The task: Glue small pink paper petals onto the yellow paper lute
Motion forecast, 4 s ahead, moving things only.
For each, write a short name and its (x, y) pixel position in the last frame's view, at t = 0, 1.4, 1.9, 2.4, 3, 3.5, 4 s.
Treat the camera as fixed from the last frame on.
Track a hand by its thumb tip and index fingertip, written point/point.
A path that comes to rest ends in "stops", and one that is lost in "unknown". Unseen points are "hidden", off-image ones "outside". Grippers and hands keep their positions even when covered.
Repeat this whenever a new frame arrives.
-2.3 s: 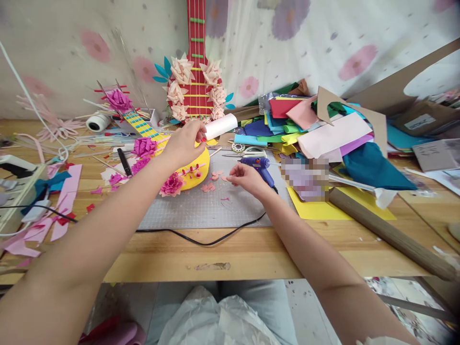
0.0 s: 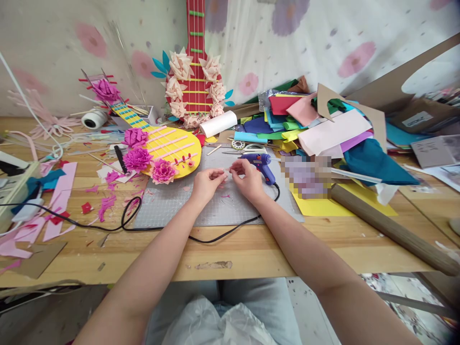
blue hot glue gun: (260, 162) (255, 163) (246, 169) (246, 170) (245, 169) (248, 168) (248, 161)
small pink paper petal: (227, 172) (217, 173) stops
left hand: (226, 174)/(226, 173) (217, 173)/(218, 176) (218, 172)/(219, 176) (219, 173)/(219, 177) (219, 172)/(219, 177) (218, 171)/(218, 176) (212, 172)/(216, 172)
right hand: (233, 171)/(231, 167) (246, 169)/(249, 177) (238, 177)/(248, 183) (238, 177)/(246, 182) (238, 176)/(245, 182) (242, 174)/(249, 181) (242, 167)/(251, 166)

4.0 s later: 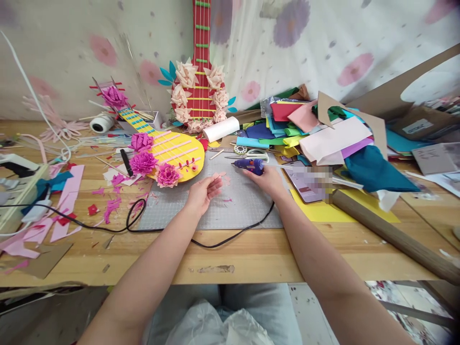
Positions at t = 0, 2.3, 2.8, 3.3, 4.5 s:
small pink paper petal: (221, 177) (196, 172) (198, 173) hidden hidden
left hand: (215, 176)/(219, 176) (133, 158)/(139, 156) (195, 178)/(190, 150) (195, 171)/(192, 146) (193, 176)/(199, 155)
right hand: (245, 171)/(253, 171) (195, 175)/(199, 173) (201, 170)/(205, 165) (202, 168)/(206, 162) (219, 177)/(222, 175)

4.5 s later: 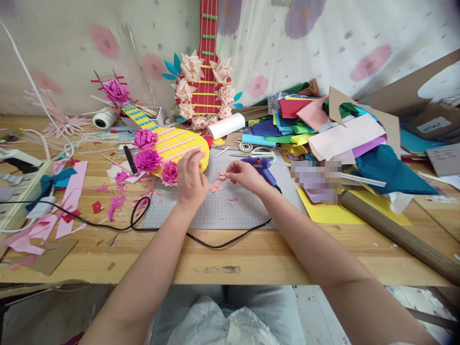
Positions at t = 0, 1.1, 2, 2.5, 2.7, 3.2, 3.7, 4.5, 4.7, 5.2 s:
blue hot glue gun: (260, 165) (260, 165) (260, 165) (260, 165) (260, 166) (256, 164) (255, 174) (255, 173) (255, 173) (262, 162)
left hand: (198, 174)/(205, 152) (224, 181)/(226, 176) (232, 182)/(226, 177) (231, 183)/(226, 180) (230, 181)/(225, 180) (228, 180)/(222, 181) (225, 180)/(221, 181) (226, 180)/(221, 181) stops
right hand: (225, 175)/(227, 174) (238, 178)/(234, 179) (232, 183)/(237, 177) (246, 184)/(252, 180) (266, 172)/(276, 176) (250, 171)/(255, 174) (249, 183)/(255, 187) (249, 183)/(256, 186) (249, 183)/(255, 185) (255, 168)/(258, 171)

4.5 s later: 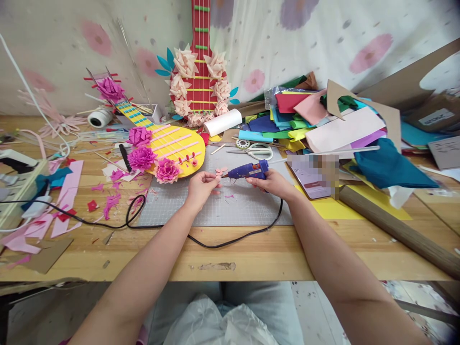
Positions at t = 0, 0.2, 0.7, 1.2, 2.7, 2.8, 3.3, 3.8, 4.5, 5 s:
blue hot glue gun: (251, 170) (251, 170) (259, 158) (254, 160) stops
small pink paper petal: (219, 176) (219, 176) (219, 175) (214, 174) (208, 171) (202, 173) (198, 170) (196, 170) hidden hidden
left hand: (222, 177)/(217, 178) (224, 178)/(218, 178) (225, 176)/(219, 177) (211, 171)/(209, 171) (188, 157)/(180, 153) (173, 144)/(164, 137) (193, 176)/(195, 144) (192, 167)/(196, 140) (194, 165)/(200, 140) (195, 164)/(203, 140)
right hand: (244, 180)/(252, 183) (244, 179)/(251, 182) (251, 164)/(255, 167) (254, 175)/(265, 172) (205, 168)/(219, 163) (199, 172)/(215, 165) (191, 170)/(205, 165) (190, 169)/(202, 169) (201, 168)/(202, 163) (199, 167)/(208, 161)

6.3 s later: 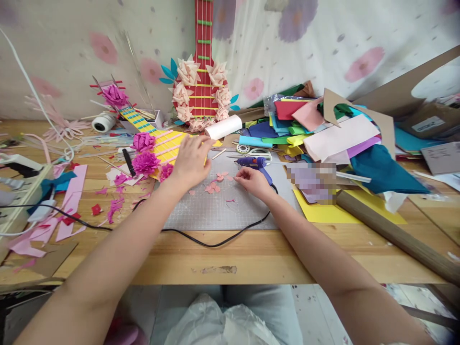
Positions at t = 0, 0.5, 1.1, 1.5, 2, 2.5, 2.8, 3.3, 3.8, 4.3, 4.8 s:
small pink paper petal: hidden hidden (226, 176) (228, 181) (222, 181) (223, 179) (225, 180) (228, 185) (232, 187) (227, 186) (221, 179)
left hand: (209, 159)/(216, 144) (221, 182)/(225, 182) (221, 181)/(223, 179) (228, 184)/(225, 177) (226, 179)/(222, 177) (223, 178)/(220, 179) (226, 179)/(224, 178) (232, 187)/(228, 184) (236, 191)/(233, 187) (233, 188)/(229, 187) (225, 178)/(220, 180)
right hand: (235, 178)/(237, 179) (233, 180)/(232, 180) (235, 178)/(232, 179) (231, 182)/(226, 182) (239, 178)/(236, 177) (237, 181)/(237, 180) (224, 180)/(227, 184) (230, 184)/(233, 187) (233, 188)/(236, 190) (239, 187)/(242, 188) (251, 173)/(254, 171)

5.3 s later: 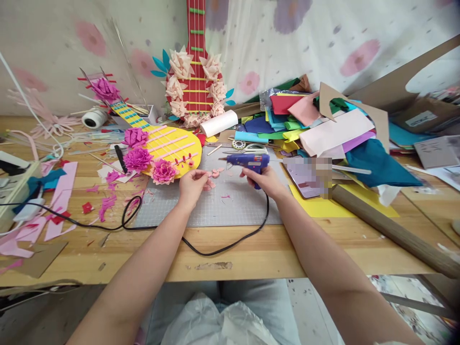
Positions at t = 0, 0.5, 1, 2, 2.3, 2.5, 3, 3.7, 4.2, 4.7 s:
blue hot glue gun: (252, 161) (240, 171) (239, 172) (239, 171) (239, 173) (239, 172) (250, 158) stops
small pink paper petal: (210, 174) (210, 174) (210, 175) (210, 175) (210, 174) (209, 174) (211, 176) (219, 181) (217, 179) (211, 163)
left hand: (213, 172)/(209, 174) (211, 173)/(209, 174) (210, 174)/(209, 174) (210, 174)/(209, 175) (211, 174)/(209, 174) (211, 174)/(209, 174) (214, 175)/(211, 176) (220, 185)/(214, 174) (217, 185)/(216, 169) (164, 161)/(166, 146)
right hand: (242, 168)/(243, 175) (231, 180)/(234, 181) (232, 180)/(233, 179) (231, 180)/(234, 180) (231, 181)/(234, 181) (232, 181)/(234, 181) (240, 163)/(248, 168) (224, 183)/(220, 176) (222, 180)/(217, 177) (211, 161)/(220, 158)

